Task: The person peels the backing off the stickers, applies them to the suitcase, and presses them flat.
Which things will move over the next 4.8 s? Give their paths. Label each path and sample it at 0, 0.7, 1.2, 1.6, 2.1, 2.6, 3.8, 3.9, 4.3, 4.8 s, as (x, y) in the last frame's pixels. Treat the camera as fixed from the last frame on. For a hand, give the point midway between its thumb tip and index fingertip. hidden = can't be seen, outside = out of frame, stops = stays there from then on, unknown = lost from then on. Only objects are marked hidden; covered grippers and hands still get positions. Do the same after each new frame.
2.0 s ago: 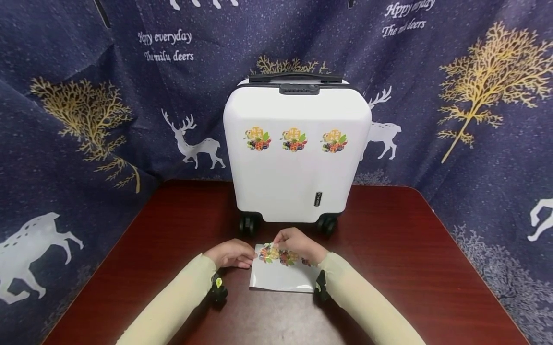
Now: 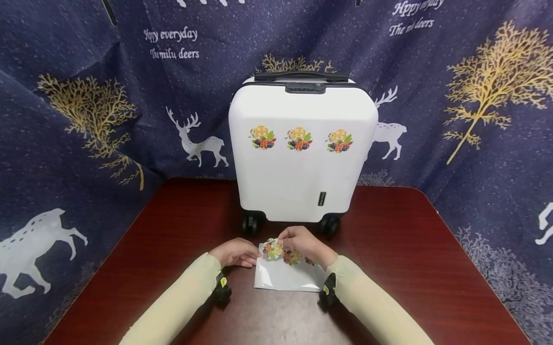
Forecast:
fruit sticker: (273, 249) (272, 218) (271, 209) (270, 199) (265, 189) (262, 179) (263, 168) stops
right hand: (278, 243) (280, 215) (279, 207) (279, 198) (274, 189) (270, 180) (270, 170) stops

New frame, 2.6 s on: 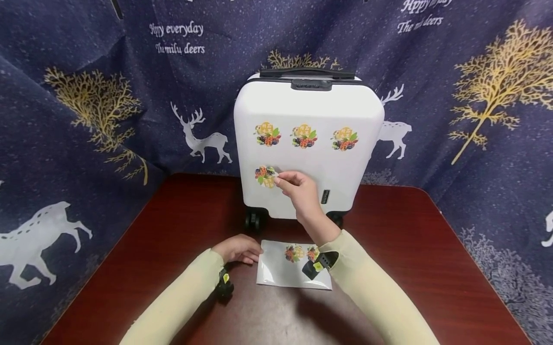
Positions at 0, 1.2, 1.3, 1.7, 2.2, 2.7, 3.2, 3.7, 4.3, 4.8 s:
fruit sticker: (266, 176) (268, 165) stops
right hand: (275, 178) (274, 167) (274, 166) (274, 166) (276, 165) (275, 165) (275, 165) (275, 167) (273, 169) (278, 179)

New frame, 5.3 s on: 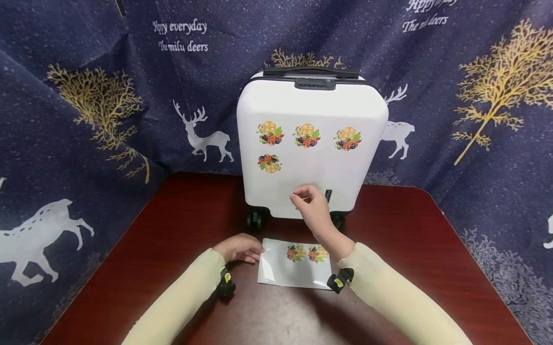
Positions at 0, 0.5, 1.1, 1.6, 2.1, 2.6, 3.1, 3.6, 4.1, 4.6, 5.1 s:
left hand: (263, 253) (263, 253) (264, 252) (264, 253) (264, 253) (265, 248) (277, 245) (284, 250) stops
right hand: (290, 195) (295, 215) (297, 235) (293, 246) stops

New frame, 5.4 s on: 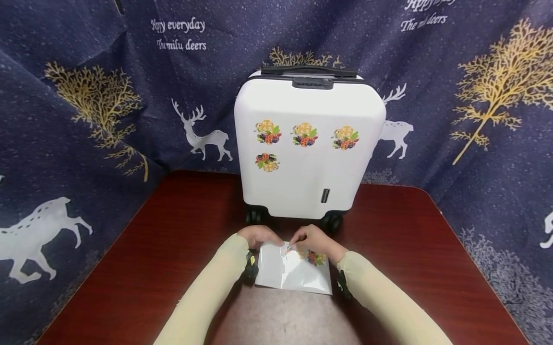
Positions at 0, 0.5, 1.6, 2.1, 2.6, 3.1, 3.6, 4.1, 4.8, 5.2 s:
fruit sticker: (295, 254) (295, 254) (295, 257) (295, 258) (296, 258) (296, 260) (298, 260) (300, 260) (302, 258) (305, 246)
right hand: (291, 247) (293, 247) (296, 253) (298, 254) (299, 255) (301, 256) (302, 258) (303, 258) (306, 253) (309, 241)

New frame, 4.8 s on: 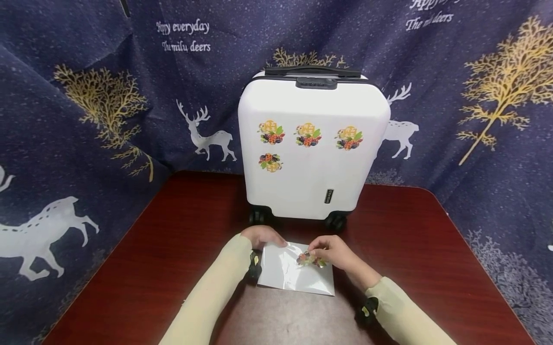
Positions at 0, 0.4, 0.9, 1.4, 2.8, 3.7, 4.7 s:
fruit sticker: (305, 259) (309, 246) (308, 231) (308, 220) (305, 173) (303, 166) (303, 165)
right hand: (309, 253) (313, 241) (314, 227) (314, 215) (312, 172) (311, 164) (312, 161)

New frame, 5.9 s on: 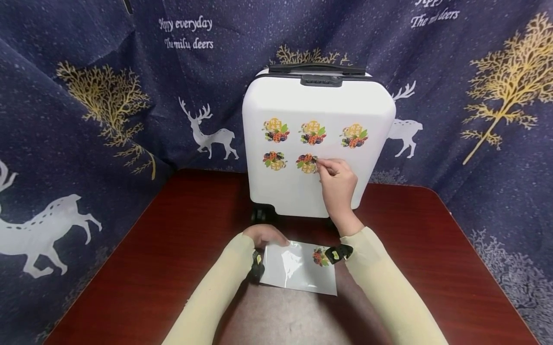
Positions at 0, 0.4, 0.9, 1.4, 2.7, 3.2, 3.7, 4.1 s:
right hand: (317, 160) (318, 160) (318, 161) (319, 162) (318, 183) (318, 206) (317, 220) (315, 230)

